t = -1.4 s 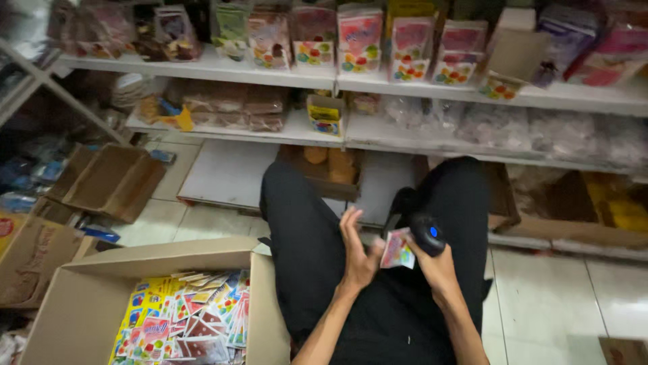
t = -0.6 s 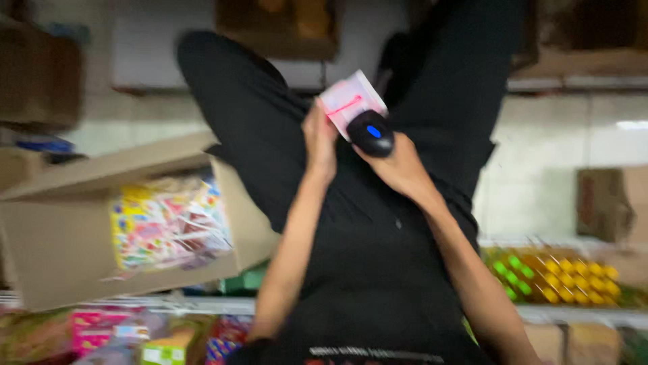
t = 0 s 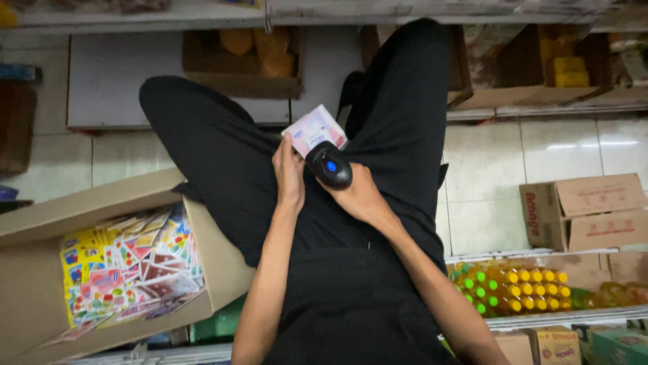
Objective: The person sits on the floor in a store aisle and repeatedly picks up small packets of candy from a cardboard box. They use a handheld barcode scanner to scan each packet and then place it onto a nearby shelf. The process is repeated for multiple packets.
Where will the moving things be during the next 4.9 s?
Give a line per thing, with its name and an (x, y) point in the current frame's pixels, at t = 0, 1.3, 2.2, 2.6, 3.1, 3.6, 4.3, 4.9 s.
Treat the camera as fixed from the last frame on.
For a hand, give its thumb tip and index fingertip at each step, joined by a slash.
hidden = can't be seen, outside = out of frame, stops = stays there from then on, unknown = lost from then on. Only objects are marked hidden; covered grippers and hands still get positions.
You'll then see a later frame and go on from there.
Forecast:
black handheld barcode scanner: (329, 166) (398, 129) (431, 153) (418, 147) (419, 79) outside outside (292, 100)
pink Nutrijell packet: (315, 133) (349, 146) (364, 158) (373, 172) (362, 99) outside outside outside
left hand: (287, 136)/(302, 129) (317, 139)/(326, 145) (346, 152)/(350, 151) (361, 163)/(363, 161) (346, 99)/(332, 46) outside outside (166, 248)/(149, 251)
right hand: (321, 175)/(330, 175) (367, 138)/(377, 133) (417, 147)/(414, 160) (393, 160)/(394, 157) (377, 104)/(390, 90) outside outside/(314, 3) (291, 136)/(298, 125)

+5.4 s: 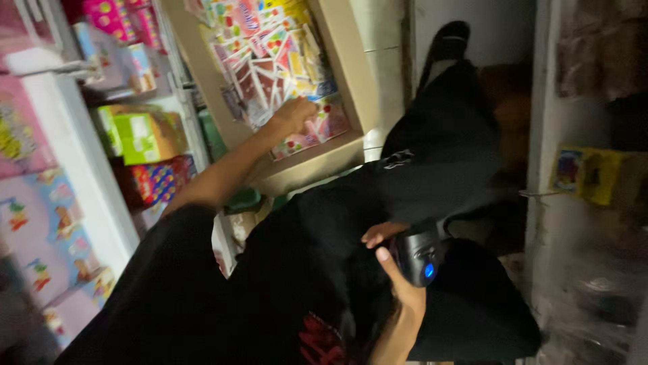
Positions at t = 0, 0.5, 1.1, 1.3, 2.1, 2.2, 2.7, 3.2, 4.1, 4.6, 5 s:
black handheld barcode scanner: (418, 254) (443, 261) (465, 364) outside outside outside (571, 257) (594, 273) (601, 284) (596, 297) (597, 297)
pink Nutrijell packet: (318, 124) (330, 130) (429, 281) (416, 338) (467, 333) (515, 289) (536, 174) (535, 180) (602, 229) outside outside
left hand: (303, 132)/(310, 118) (329, 128)/(320, 117) (459, 316)/(492, 288) (484, 346)/(510, 318) outside (548, 358)/outside (550, 203)/(580, 196) (569, 207)/(612, 193) (634, 244)/outside outside outside
right hand: (375, 251)/(378, 241) (404, 247)/(405, 242) (445, 333)/(453, 337) outside outside outside (558, 249)/(544, 258) (586, 261)/(571, 273) (592, 269)/(597, 276) (594, 280)/(591, 282) (597, 283)/(584, 281)

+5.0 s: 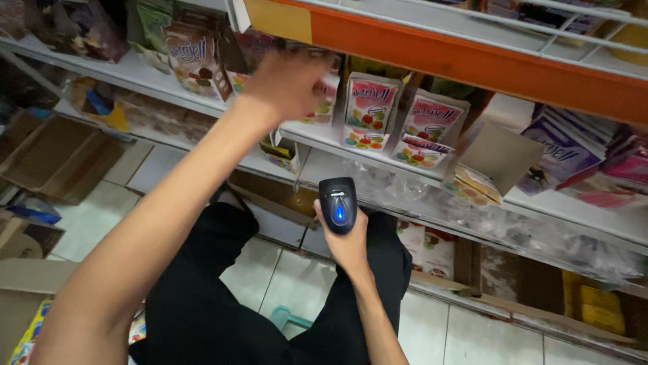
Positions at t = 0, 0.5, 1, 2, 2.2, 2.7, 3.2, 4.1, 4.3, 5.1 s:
black handheld barcode scanner: (338, 205) (337, 203) (339, 202) (335, 201) (345, 204) (298, 246) (169, 318) (237, 288) (271, 226) (360, 169)
pink Nutrijell packet: (320, 96) (314, 89) (300, 81) stops
pink Nutrijell packet: hidden hidden hidden hidden hidden hidden hidden (114, 318) (193, 230) (326, 188)
left hand: (325, 98)/(330, 54) (316, 92)/(324, 48) (320, 130)/(317, 104) (246, 164)/(241, 121) (179, 256)/(155, 218) (141, 330)/(103, 305) (144, 320)/(128, 315) (107, 323)/(100, 302) (150, 259)/(137, 233) (309, 175)/(296, 144)
right hand: (315, 205)/(321, 209) (314, 203)/(322, 212) (317, 202)/(320, 206) (312, 204)/(319, 207) (320, 210)/(316, 216) (277, 256)/(277, 233) (152, 350)/(154, 312) (226, 313)/(205, 279) (256, 246)/(256, 217) (347, 190)/(360, 177)

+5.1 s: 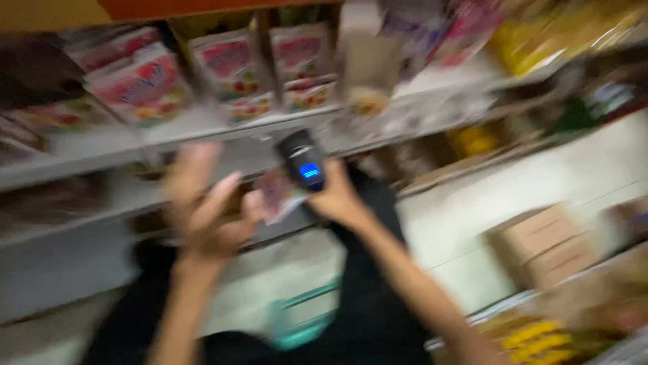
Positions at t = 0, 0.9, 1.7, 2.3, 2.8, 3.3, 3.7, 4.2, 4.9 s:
black handheld barcode scanner: (302, 162) (338, 187) (312, 186) (331, 182) (333, 183) (335, 181) (328, 173) (326, 176) (305, 183)
pink Nutrijell packet: (277, 195) (287, 221) (272, 208) (244, 88) (222, 87) (220, 91) (224, 81) stops
left hand: (259, 196)/(232, 174) (285, 215)/(282, 185) (264, 210)/(253, 170) (218, 127)/(224, 93) (216, 94)/(218, 73) (214, 99)/(211, 57) (235, 130)/(241, 111) (219, 134)/(224, 127) (152, 269)/(129, 257)
right hand: (299, 188)/(305, 170) (314, 199)/(315, 201) (284, 202)/(299, 202) (309, 187)/(300, 188) (314, 191)/(307, 189) (314, 189)/(310, 183) (305, 184)/(303, 174) (304, 186)/(303, 174) (283, 199)/(288, 185)

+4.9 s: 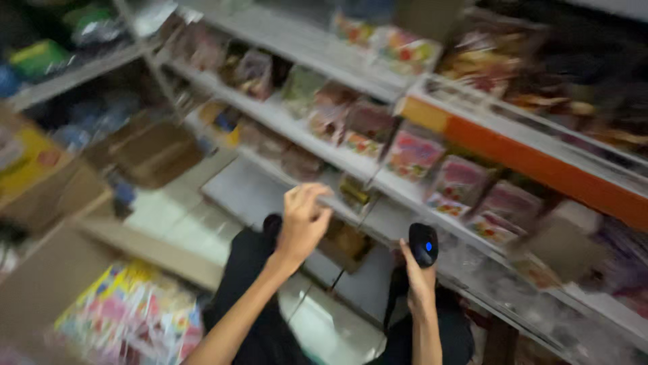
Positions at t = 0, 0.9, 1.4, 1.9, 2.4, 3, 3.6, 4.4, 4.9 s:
black handheld barcode scanner: (423, 245) (258, 335) (283, 330) (287, 324) (348, 308) (438, 278) (482, 288) (463, 291) (484, 291)
pink Nutrijell packet: hidden hidden hidden (229, 319) (299, 278) (373, 286) (443, 295) (449, 263) (436, 264)
left hand: (320, 211)/(324, 195) (195, 323)/(197, 305) (200, 324)/(201, 319) (221, 336)/(223, 326) (265, 277)/(262, 273) (438, 282)/(443, 270) (446, 308)/(464, 280) (440, 271)/(455, 255) (435, 255)/(444, 247)
right hand: (402, 243)/(408, 239) (249, 349)/(252, 354) (272, 342)/(274, 345) (275, 336)/(273, 345) (318, 319)/(329, 303) (419, 284)/(430, 275) (457, 286)/(458, 288) (439, 290)/(443, 289) (451, 282)/(457, 286)

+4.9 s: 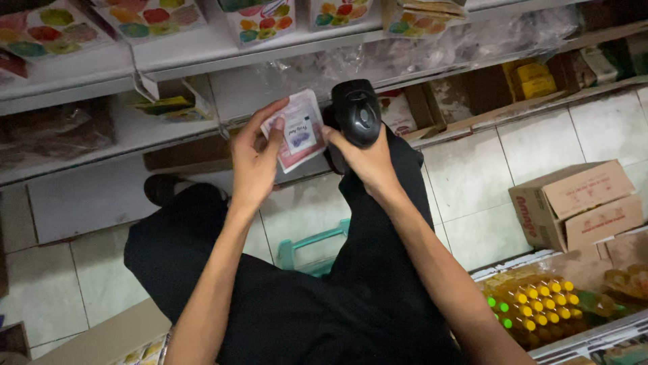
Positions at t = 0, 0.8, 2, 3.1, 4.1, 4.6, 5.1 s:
black handheld barcode scanner: (355, 114) (342, 123) (358, 130) (329, 138) (304, 272) (256, 364) (273, 359)
pink Nutrijell packet: (296, 130) (277, 136) (202, 9) (168, 5) (168, 5) hidden hidden
left hand: (284, 125)/(286, 105) (265, 166)/(271, 153) (199, 17)/outside (251, 90)/(228, 41) (211, 355)/(164, 352) (205, 335)/(190, 334) (244, 304)/(243, 297)
right hand: (322, 135)/(330, 132) (313, 145)/(321, 138) (332, 155)/(339, 153) (308, 168)/(307, 161) (298, 289)/(298, 286) outside outside

